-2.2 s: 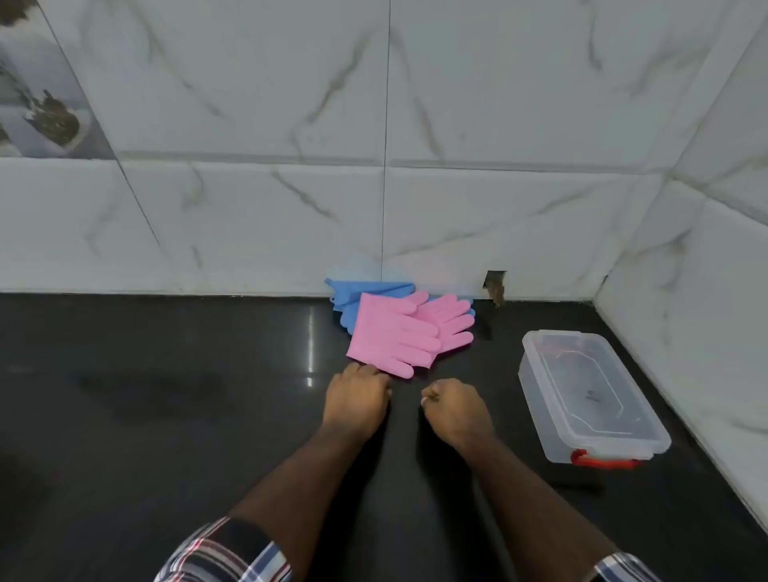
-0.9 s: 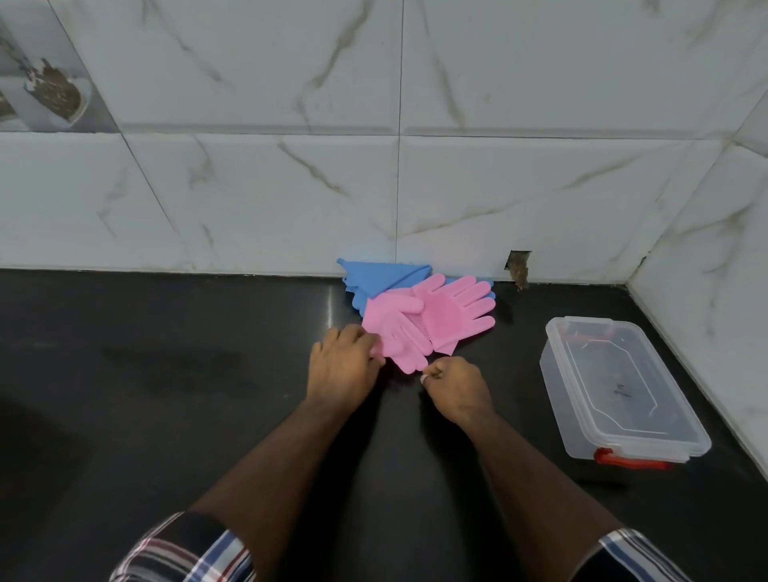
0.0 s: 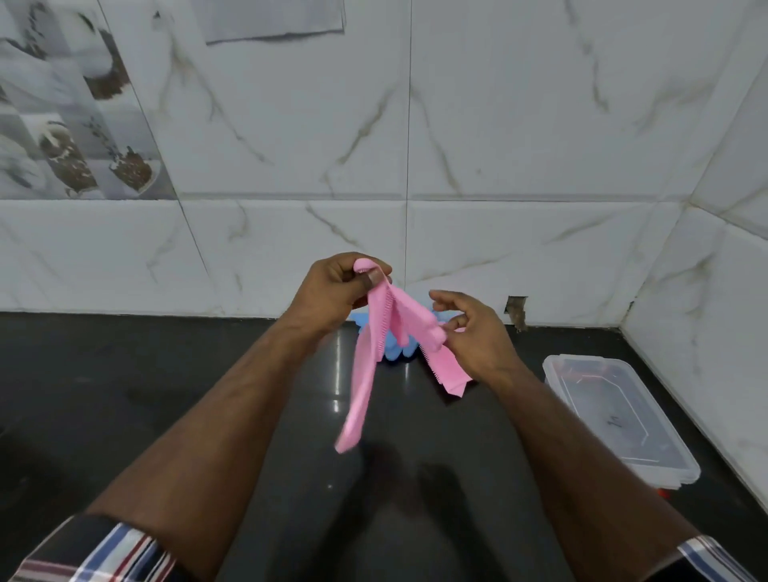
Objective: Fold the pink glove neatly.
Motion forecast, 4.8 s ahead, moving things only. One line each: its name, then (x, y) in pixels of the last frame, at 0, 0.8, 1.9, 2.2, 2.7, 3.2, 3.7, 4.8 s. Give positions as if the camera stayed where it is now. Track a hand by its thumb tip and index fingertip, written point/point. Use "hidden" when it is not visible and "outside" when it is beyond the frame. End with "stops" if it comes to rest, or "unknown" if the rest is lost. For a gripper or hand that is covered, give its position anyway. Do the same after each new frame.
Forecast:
pink silicone glove: (382, 326) (451, 395) (416, 429) (398, 487) (397, 488) (400, 486) (402, 520) (405, 520)
left hand: (378, 274)/(388, 271) (447, 355)/(453, 278) (329, 388)/(344, 391) (303, 435)/(306, 434) (337, 535)/(336, 517) (332, 529)/(333, 520) (330, 545)/(336, 528) (415, 424)/(416, 428)
right hand: (434, 329)/(431, 295) (434, 299)/(441, 297) (495, 386)/(485, 376) (481, 445)/(478, 436) (464, 532)/(461, 512) (475, 534)/(461, 521) (473, 547)/(465, 525) (481, 420)/(477, 422)

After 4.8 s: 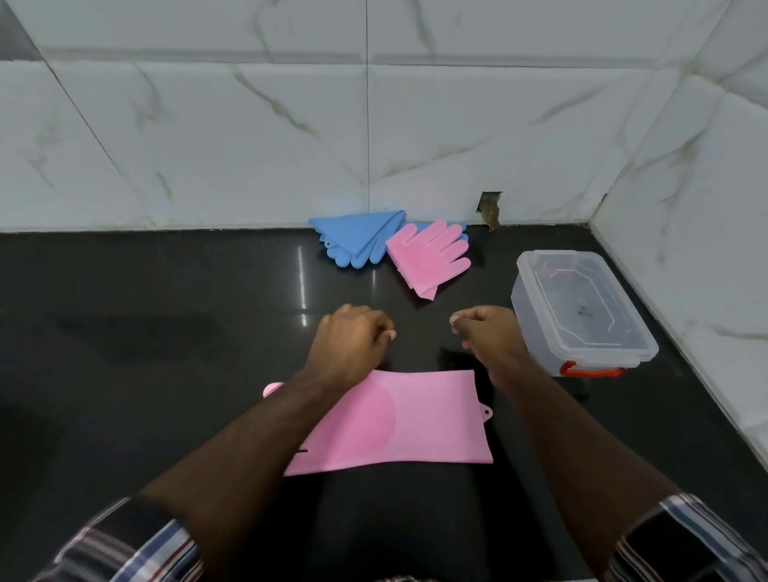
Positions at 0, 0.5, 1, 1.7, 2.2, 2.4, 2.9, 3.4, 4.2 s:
pink silicone glove: (426, 257) (430, 248) (429, 248) (391, 301) (379, 286) (363, 284) (337, 302) (356, 300) (389, 309)
left hand: (388, 330)/(389, 334) (416, 275)/(418, 273) (407, 256)/(410, 253) (375, 274)/(382, 278) (356, 258)/(357, 265) (326, 257)/(322, 268) (282, 303)/(285, 300) (299, 302)/(295, 274) (325, 301)/(333, 280)
right hand: (455, 321)/(450, 324) (445, 271)/(446, 281) (444, 250)/(448, 255) (398, 262)/(394, 260) (442, 303)/(439, 279) (446, 303)/(439, 289) (381, 323)/(379, 311) (402, 256)/(393, 255) (449, 260)/(442, 242)

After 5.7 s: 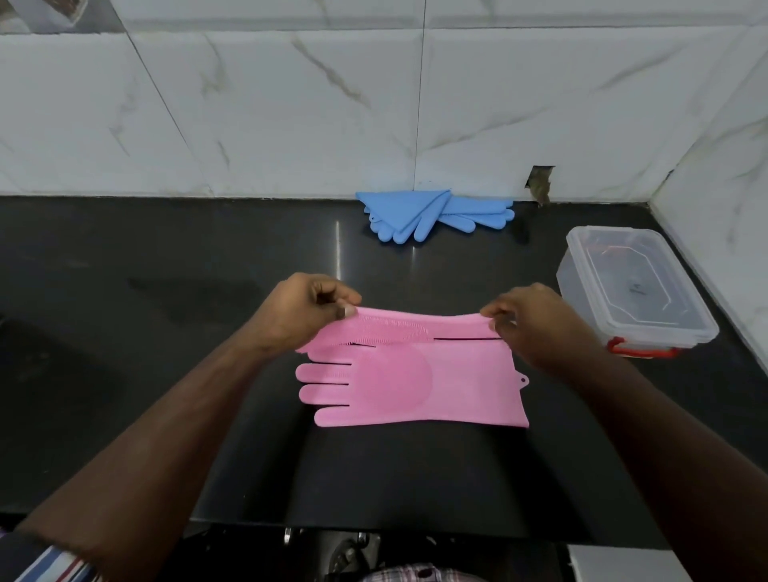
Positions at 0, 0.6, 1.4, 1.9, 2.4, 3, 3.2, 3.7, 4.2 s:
pink silicone glove: (402, 326) (412, 367) (403, 365) (401, 376) (409, 377) (412, 373) (411, 374) (414, 382) (415, 372)
left hand: (352, 308)/(358, 301) (329, 364)/(334, 363) (299, 356)/(299, 362) (286, 360)/(286, 366) (319, 420)/(327, 398) (326, 424)/(331, 413) (326, 420)/(330, 414) (339, 444)/(337, 438) (296, 394)/(299, 401)
right hand: (494, 315)/(481, 309) (485, 394)/(476, 381) (437, 396)/(431, 387) (436, 424)/(428, 410) (491, 357)/(488, 336) (490, 336)/(489, 337) (491, 333)/(490, 336) (491, 345)/(484, 327) (353, 439)/(345, 416)

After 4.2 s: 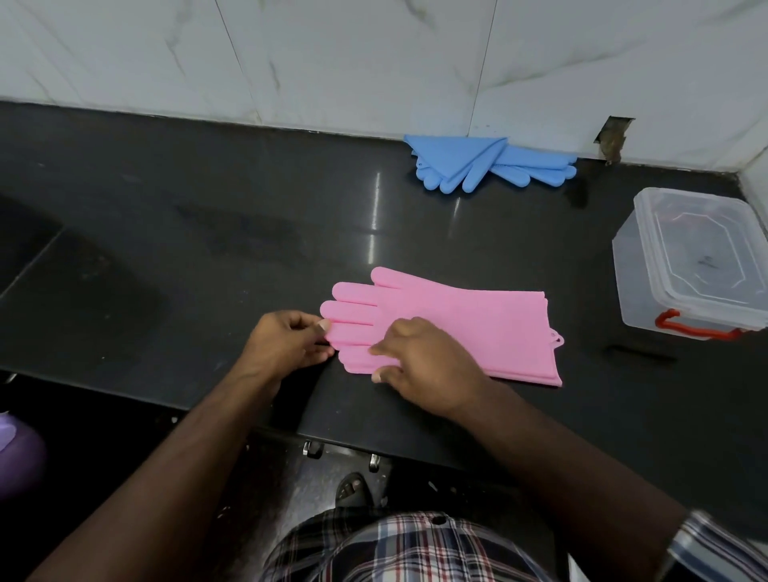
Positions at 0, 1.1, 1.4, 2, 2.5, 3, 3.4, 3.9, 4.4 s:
pink silicone glove: (498, 376) (498, 376) (498, 376) (498, 376) (472, 365) (478, 368) stops
pink silicone glove: (446, 318) (425, 326) (447, 330) (463, 336) (471, 335) (477, 338) (480, 343) (474, 346) (473, 337)
left hand: (327, 323)/(329, 330) (322, 308)/(329, 316) (361, 280)/(369, 273) (518, 290)/(523, 296) (524, 286)/(530, 293) (540, 291)/(548, 295) (540, 292)/(555, 300) (546, 300)/(545, 307) (539, 280)/(538, 284)
right hand: (378, 370)/(372, 350) (430, 316)/(430, 284) (551, 320)/(553, 312) (559, 369)/(561, 381) (556, 367)/(563, 379) (576, 374)/(579, 385) (572, 379)/(577, 389) (566, 373)/(575, 366) (568, 326)/(568, 323)

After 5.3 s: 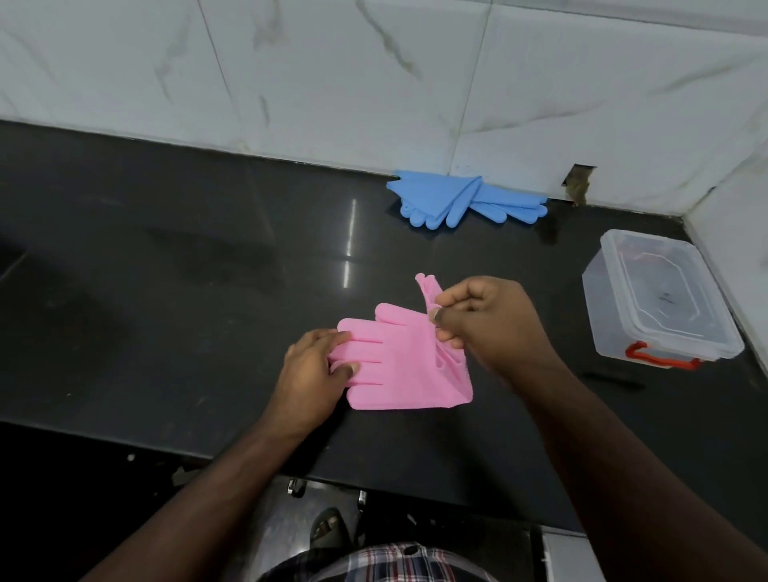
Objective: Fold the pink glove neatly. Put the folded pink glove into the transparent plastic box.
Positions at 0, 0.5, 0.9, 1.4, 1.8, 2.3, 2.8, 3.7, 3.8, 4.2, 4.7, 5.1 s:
pink silicone glove: (414, 402) (383, 404) (390, 402) (397, 401) (393, 401) (407, 397) (402, 404) (421, 281) (423, 278) (479, 296) (521, 277) (521, 277)
pink silicone glove: (410, 361) (376, 379) (377, 355) (397, 354) (394, 352) (407, 354) (408, 359) (426, 272) (428, 270) (482, 281) (516, 273) (516, 273)
transparent plastic box with red handles: (654, 310) (654, 310) (654, 310) (654, 310) (654, 310) (654, 310) (654, 310) (654, 310) (654, 310) (654, 310) (652, 312) (547, 308)
transparent plastic lid: (668, 293) (668, 293) (668, 293) (668, 293) (668, 293) (668, 293) (668, 293) (668, 293) (668, 293) (668, 293) (666, 292) (557, 295)
left hand: (350, 367)/(348, 336) (344, 366)/(350, 340) (319, 352)/(332, 333) (333, 349)/(343, 331) (333, 351)/(343, 335) (375, 361)/(345, 359) (364, 388)/(326, 342) (383, 273)/(369, 262) (383, 270)/(370, 259) (445, 266)/(442, 255) (597, 289)/(582, 278) (531, 247)/(501, 231)
right hand: (437, 314)/(439, 308) (350, 342)/(346, 338) (411, 336)/(401, 328) (433, 357)/(428, 331) (420, 366)/(417, 334) (407, 322)/(407, 288) (395, 335)/(391, 307) (441, 278)/(457, 267) (447, 276)/(460, 267) (480, 283)/(489, 260) (682, 286)/(708, 262) (597, 293)/(610, 265)

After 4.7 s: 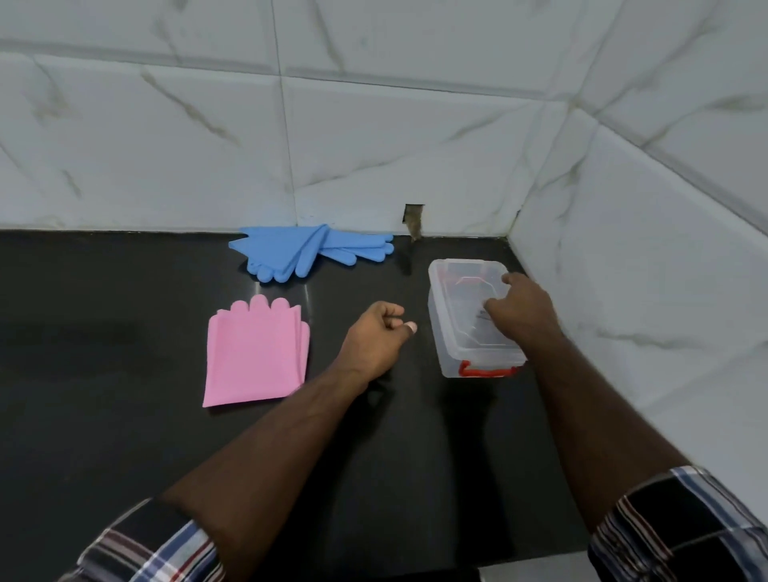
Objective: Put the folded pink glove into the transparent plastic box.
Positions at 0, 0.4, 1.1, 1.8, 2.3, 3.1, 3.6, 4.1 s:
pink silicone glove: (252, 358) (252, 358) (252, 358) (252, 358) (252, 358) (252, 358) (252, 358) (198, 351)
pink silicone glove: (257, 352) (257, 352) (257, 352) (257, 352) (257, 352) (257, 352) (257, 352) (206, 344)
transparent plastic box with red handles: (475, 329) (386, 344) (360, 356) (366, 349) stops
transparent plastic lid: (478, 310) (386, 331) (360, 345) (363, 335) (416, 263) (470, 346) (459, 355) (459, 355)
left hand: (414, 320)/(404, 311) (352, 291)/(328, 278) (316, 306)/(308, 284) (313, 304)/(311, 288) (353, 266)/(355, 241) (372, 296)/(379, 282) (245, 322)/(252, 312) (209, 360)/(209, 373)
right hand: (486, 303)/(504, 278) (417, 323)/(426, 294) (392, 286)/(388, 293) (403, 334)/(395, 324) (468, 275)/(463, 245) (500, 334)/(496, 328) (466, 302)/(465, 297) (241, 375)/(259, 345)

